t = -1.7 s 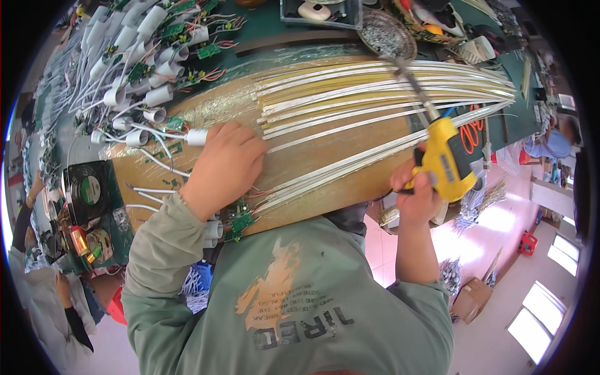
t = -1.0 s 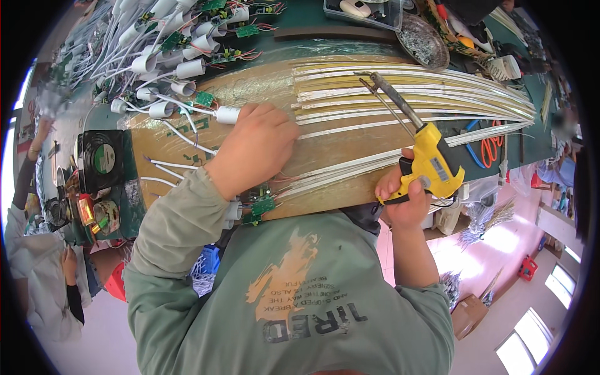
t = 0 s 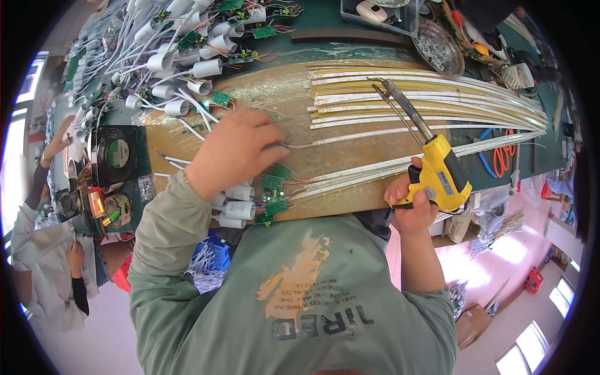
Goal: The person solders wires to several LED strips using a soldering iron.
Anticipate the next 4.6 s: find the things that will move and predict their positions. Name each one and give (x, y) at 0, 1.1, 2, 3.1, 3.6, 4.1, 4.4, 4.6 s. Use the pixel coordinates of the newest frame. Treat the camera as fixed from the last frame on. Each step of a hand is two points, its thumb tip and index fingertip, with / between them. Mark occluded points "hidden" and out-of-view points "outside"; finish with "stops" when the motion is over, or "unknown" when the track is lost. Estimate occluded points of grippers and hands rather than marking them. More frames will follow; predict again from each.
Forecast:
white end cap with cable and circuit board: (262, 170) (291, 164) stops
white end cap with cable and circuit board: hidden hidden (156, 113) (182, 130) (180, 117) (233, 120) (233, 122) (233, 125)
long white LED strip: (403, 129) (409, 145) stops
left hand: (278, 152)/(279, 136) (214, 141)/(220, 128) (194, 118)/(198, 102) (240, 131)/(244, 119) (216, 134)/(217, 127) (301, 129)/(302, 124) (295, 134)/(300, 128) (295, 136)/(301, 131)
right hand: (420, 194)/(412, 155) (426, 194)/(419, 157) (433, 192)/(425, 155) (427, 194)/(420, 159) (426, 197)/(418, 160) (421, 198)/(414, 158) (421, 198)/(412, 159) (415, 204)/(409, 161)

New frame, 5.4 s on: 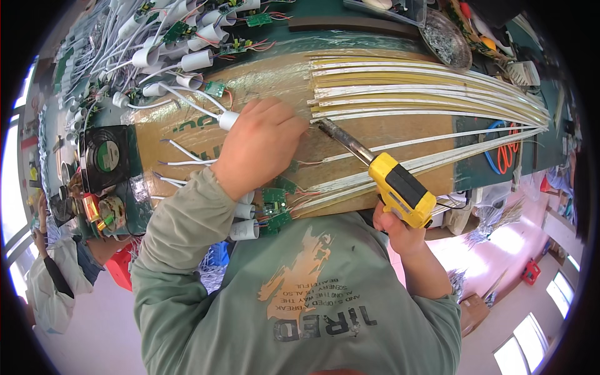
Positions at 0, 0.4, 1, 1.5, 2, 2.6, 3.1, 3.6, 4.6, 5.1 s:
yellow soldering gun: (396, 185) (398, 182) (404, 184) (402, 183) (404, 183) (400, 184) (399, 183) (404, 185) (415, 183) (410, 186)
left hand: (295, 136)/(303, 129) (296, 136)/(303, 128) (297, 135)/(304, 127) (297, 135)/(302, 127) (303, 129)/(303, 124) (304, 127)/(304, 122) (304, 126)/(304, 121) (305, 126)/(303, 122) (311, 130)/(305, 126) (306, 128)/(306, 121)
right hand: (379, 217)/(382, 187) (380, 214)/(382, 191) (384, 217)/(385, 182) (384, 216)/(385, 183) (384, 214)/(384, 183) (382, 214)/(383, 185) (380, 215)/(382, 189) (383, 215)/(385, 181) (396, 212)/(394, 179) (391, 214)/(392, 186)

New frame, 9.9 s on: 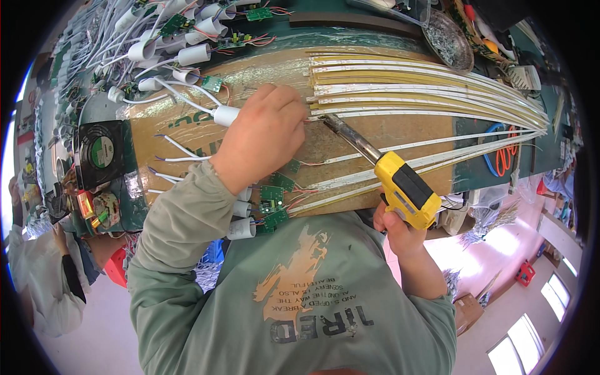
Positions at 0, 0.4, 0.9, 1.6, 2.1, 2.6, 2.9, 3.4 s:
right hand: (382, 216)/(384, 184) (379, 215)/(383, 186) (378, 217)/(382, 187) (377, 214)/(379, 183) (380, 219)/(382, 183) (380, 217)/(382, 182) (378, 215)/(380, 195) (379, 215)/(379, 208)

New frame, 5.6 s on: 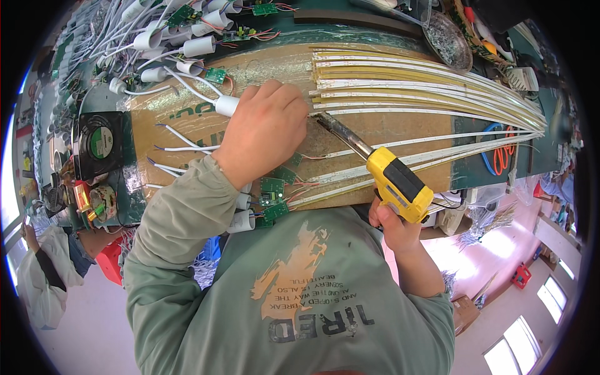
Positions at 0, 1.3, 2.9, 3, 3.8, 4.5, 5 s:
yellow soldering gun: (394, 180) (455, 164) (445, 173) (445, 173) (435, 170) stops
white end cap with cable and circuit board: (227, 106) (228, 105) (236, 124) stops
long white LED strip: (407, 111) (412, 110) (411, 149) stops
long white LED strip: hidden (411, 103) (411, 103) (411, 103) (415, 117) stops
left hand: (299, 121)/(300, 115) (299, 120)/(298, 115) (304, 138)/(308, 122) (304, 129)/(308, 113) (319, 127)/(321, 118) (327, 127)/(324, 115) (333, 129)/(330, 121)
right hand: (375, 209)/(378, 182) (438, 188)/(421, 149) (423, 200)/(416, 153) (423, 200)/(415, 153) (408, 198)/(407, 152) stops

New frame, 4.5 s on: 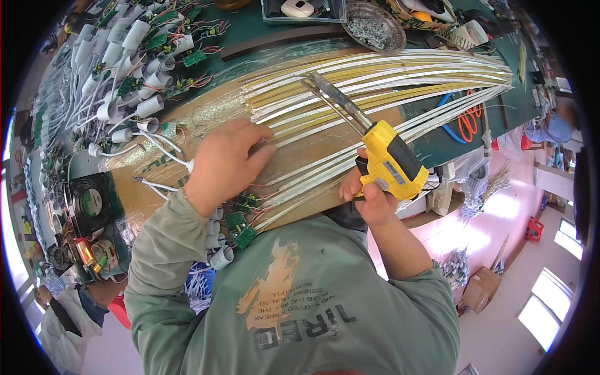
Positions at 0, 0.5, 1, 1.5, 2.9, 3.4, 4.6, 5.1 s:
left hand: (271, 149)/(267, 139) (278, 149)/(275, 143) (266, 155)/(262, 150) (264, 150)/(262, 145) (258, 143)/(256, 136) (256, 137)/(256, 132) (260, 138)/(259, 131) (262, 134)/(252, 136)
right hand: (367, 193)/(359, 147) (368, 192)/(361, 148) (366, 191)/(359, 149) (373, 189)/(361, 146) (359, 187)/(352, 147) (375, 186)/(362, 145) stops

